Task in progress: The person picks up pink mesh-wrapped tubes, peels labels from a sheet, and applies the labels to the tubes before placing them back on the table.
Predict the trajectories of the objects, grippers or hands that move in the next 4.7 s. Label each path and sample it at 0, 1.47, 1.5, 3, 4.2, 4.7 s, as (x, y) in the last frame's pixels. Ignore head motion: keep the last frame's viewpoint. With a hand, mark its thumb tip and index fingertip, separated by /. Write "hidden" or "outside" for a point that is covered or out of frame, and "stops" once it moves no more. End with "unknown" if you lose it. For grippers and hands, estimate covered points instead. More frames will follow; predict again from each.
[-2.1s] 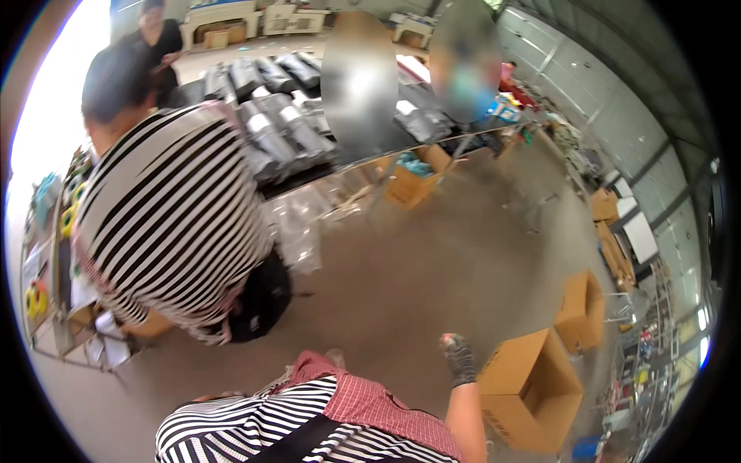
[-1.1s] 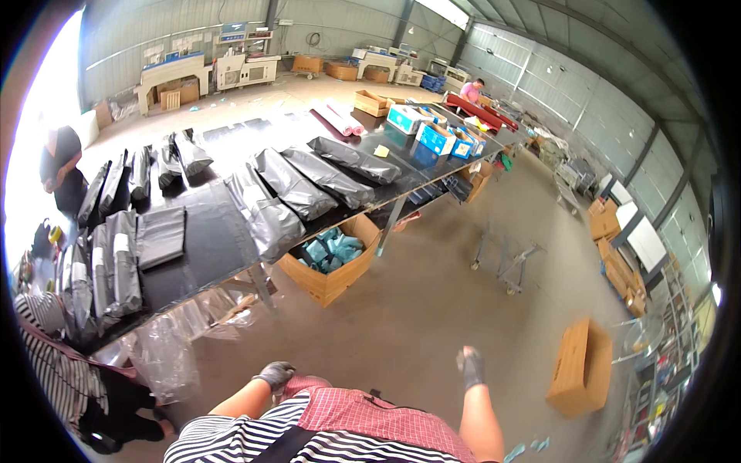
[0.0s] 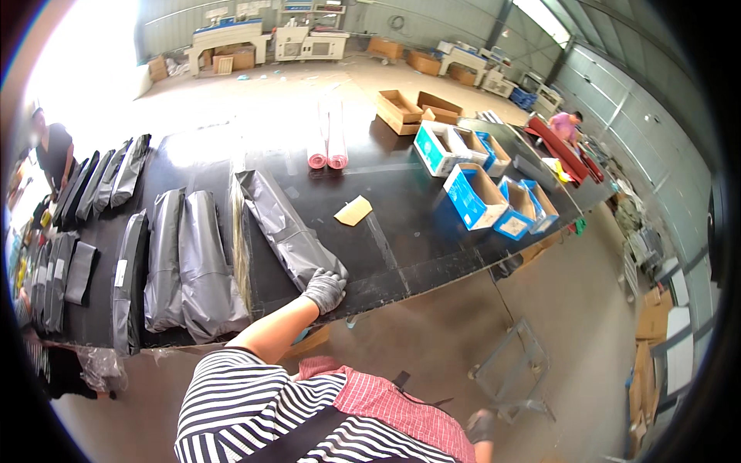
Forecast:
pink mesh-wrapped tube: (315, 137) (347, 152) (354, 156) (396, 215) (411, 208) (411, 208)
pink mesh-wrapped tube: (337, 137) (378, 147) (385, 153) (424, 218) (415, 211) (426, 212)
left hand: (345, 292)/(344, 284) (364, 162)/(361, 166) (370, 169)/(366, 172) (407, 265)/(383, 242) (419, 262)/(408, 240) (436, 260)/(416, 237)
right hand: (482, 410)/(482, 418) (409, 167)/(398, 174) (418, 174)/(406, 181) (438, 262)/(439, 255) (541, 215)/(538, 215) (514, 212)/(514, 210)

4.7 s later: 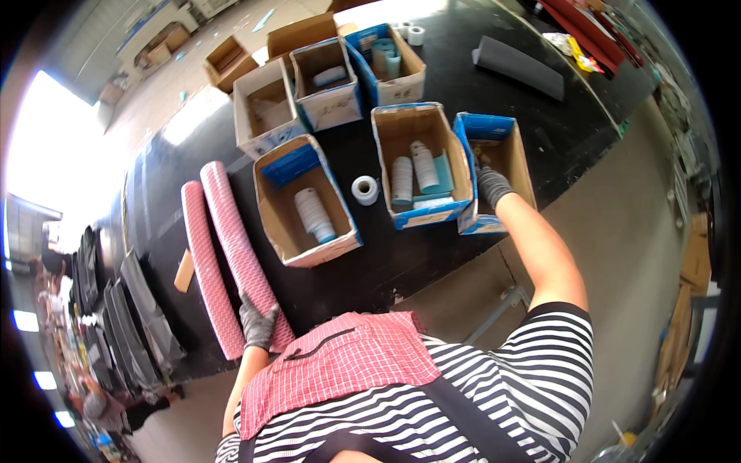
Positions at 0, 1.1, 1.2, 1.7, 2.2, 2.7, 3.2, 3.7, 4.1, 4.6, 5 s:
roll of labels on blue backing: hidden hidden (492, 135) (369, 232) (220, 333) (197, 318) (210, 349) (212, 344) (207, 344) (208, 336) (197, 350)
white adhesive label: hidden hidden hidden hidden hidden hidden hidden hidden hidden (218, 303) (202, 235)
left hand: (275, 308)/(238, 290) (285, 304)/(244, 286) (290, 301)/(249, 282) (243, 310)/(210, 296) (185, 338)/(197, 314) (200, 334)/(189, 314) (198, 358)/(189, 321) (201, 363)/(207, 336) (210, 352)/(208, 338) (206, 354)/(203, 340) (195, 361)/(193, 348)
right hand: (463, 168)/(472, 156) (481, 135)/(484, 137) (500, 133)/(505, 130) (366, 258)/(364, 227) (223, 341)/(213, 311) (211, 317)/(226, 299) (209, 351)/(221, 333) (203, 323)/(205, 299) (209, 345)/(203, 334) (202, 300)/(207, 300) (196, 253)/(196, 244)

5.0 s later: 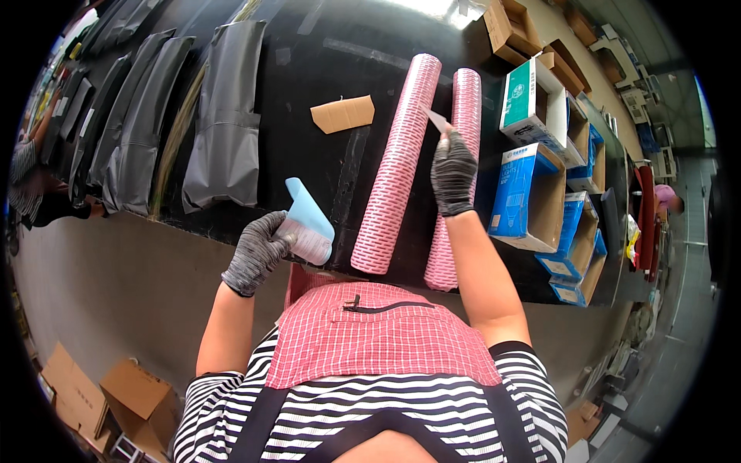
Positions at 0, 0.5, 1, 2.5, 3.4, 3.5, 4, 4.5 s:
roll of labels on blue backing: (307, 226) (308, 223) (308, 223) (402, 255) (370, 218) (369, 223) (369, 221) (417, 230)
white adhesive label: (439, 120) (406, 145) (407, 140) (406, 153) stops
white adhesive label: hidden hidden hidden hidden (480, 183) (472, 187) (462, 186) (457, 192)
left hand: (294, 240)/(293, 217) (292, 235)/(297, 215) (291, 235)/(293, 216) (405, 263)/(405, 253) (352, 245)/(353, 232) (353, 245)/(354, 233) (354, 245)/(353, 232) (410, 244)/(406, 226)
right hand: (445, 137)/(444, 127) (399, 173)/(401, 157) (388, 155)/(397, 134) (420, 257)/(420, 245) (469, 200)/(472, 188) (460, 206)/(464, 192) (444, 202)/(448, 183) (464, 234)/(469, 211)

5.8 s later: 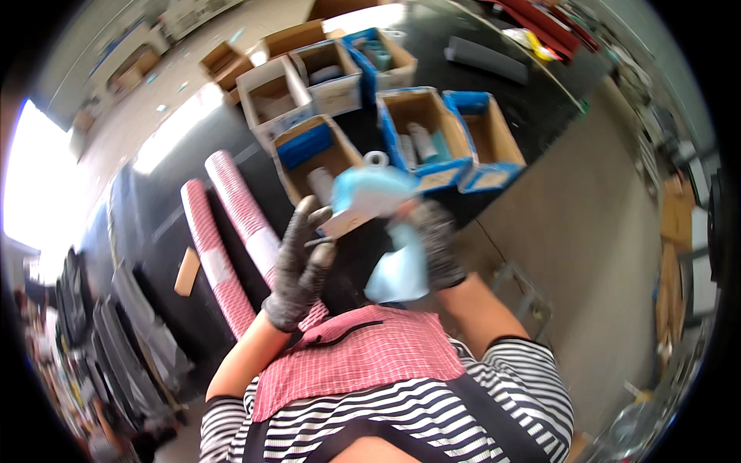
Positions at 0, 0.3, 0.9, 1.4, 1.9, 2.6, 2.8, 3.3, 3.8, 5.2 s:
pink mesh-wrapped tube: (215, 264) (215, 264) (220, 265) (222, 269) (232, 437) outside outside outside hidden hidden
pink mesh-wrapped tube: (257, 237) (257, 237) (257, 237) (248, 243) (246, 254) (131, 447) outside outside outside hidden
roll of labels on blue backing: (374, 197) (513, 139) (495, 149) hidden hidden hidden hidden hidden hidden hidden
white adhesive label: (217, 265) (217, 265) (217, 265) (213, 272) (226, 445) outside hidden hidden hidden hidden
white adhesive label: (265, 249) (265, 249) (265, 249) (253, 249) (200, 348) (169, 439) (165, 455) outside outside hidden
left hand: (329, 247)/(314, 207) (303, 269)/(302, 249) (248, 300)/(215, 288) (250, 291)/(212, 279) outside/(246, 429) outside outside outside unknown
right hand: (408, 214)/(401, 206) (518, 139)/(525, 144) (445, 320)/(449, 312) (255, 264)/(267, 219) (247, 239)/(246, 247) (144, 440)/(154, 441) (159, 455)/(168, 453) outside outside unknown

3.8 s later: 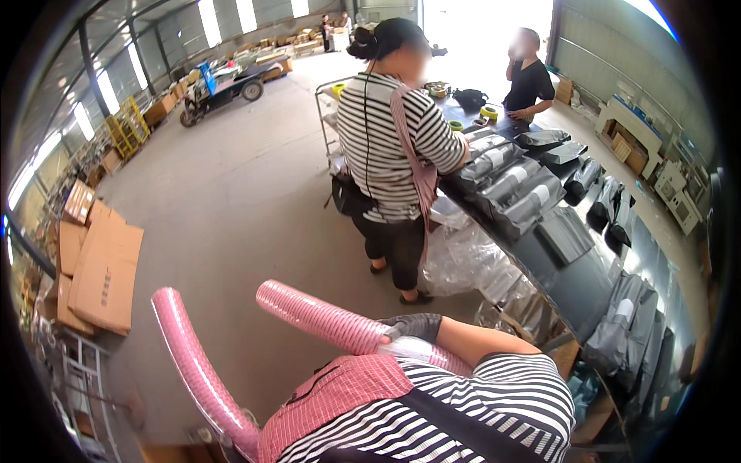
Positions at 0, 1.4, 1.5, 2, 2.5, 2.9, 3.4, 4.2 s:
pink mesh-wrapped tube: (199, 382) (251, 133) (259, 125) (307, 99) (339, 96) (351, 103) stops
pink mesh-wrapped tube: (361, 336) (305, 131) (311, 127) (334, 114) (373, 122) (386, 141) stops
white adhesive label: hidden (239, 134) (246, 126) (294, 97) (323, 94) (335, 101) stops
white adhesive label: (408, 348) (306, 136) (309, 132) (318, 117) (360, 120) (371, 141) stops
left hand: (260, 411)/(263, 395) (234, 146)/(241, 153) (242, 138)/(249, 144) (286, 104)/(295, 111) (317, 99)/(324, 106) (330, 107)/(337, 113) stops
right hand: (382, 344)/(364, 343) (304, 129)/(306, 136) (309, 125)/(312, 132) (326, 111)/(332, 118) (367, 115)/(378, 120) (375, 134)/(393, 141) (374, 131)/(388, 136) (381, 137)/(398, 134)

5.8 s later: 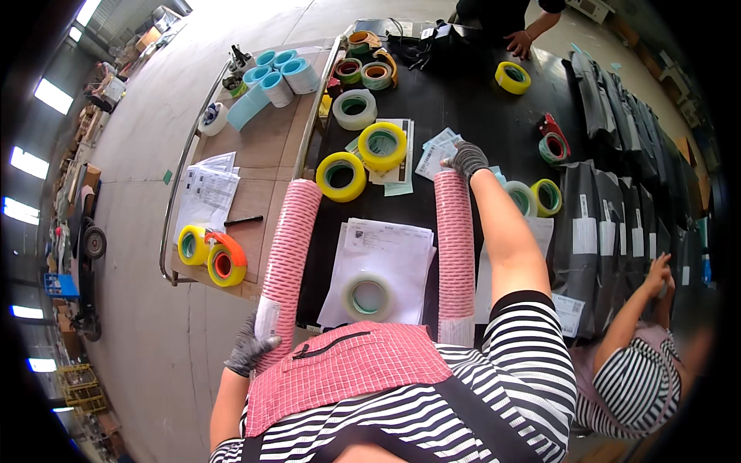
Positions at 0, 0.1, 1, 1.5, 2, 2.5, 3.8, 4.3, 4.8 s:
pink mesh-wrapped tube: (284, 278) (296, 272) (310, 274) (313, 268) (312, 209) stops
white adhesive label: (267, 318) (282, 324) (298, 317) (298, 311) hidden hidden hidden hidden hidden
stack of printed shipping labels: (440, 154) (436, 155) (441, 152) (445, 145) (452, 143) (451, 147) (427, 140) (421, 140) (418, 141)
clear tape roll: (518, 200) (518, 200) (518, 200) (518, 200) (518, 200) (512, 200) (472, 152) (468, 146) (449, 134)
light blue backing sheets: (497, 176) (497, 176) (497, 176) (497, 176) (497, 176) (488, 187) (446, 132) (439, 116) (439, 116)
left hand: (279, 341)/(270, 312) (293, 341)/(276, 315) (342, 209)/(337, 188) (347, 203)/(340, 191) (427, 170)/(444, 158) (432, 175)/(445, 163) (425, 167)/(441, 161) (423, 167)/(438, 157) (416, 169)/(427, 158)
right hand: (443, 162)/(456, 146) (444, 170)/(457, 154) (444, 171)/(455, 145) (448, 152)/(457, 130) (503, 180)/(505, 169) (496, 200)/(489, 182) (451, 141)/(439, 131) (459, 138)/(461, 110) (461, 135)/(468, 124)

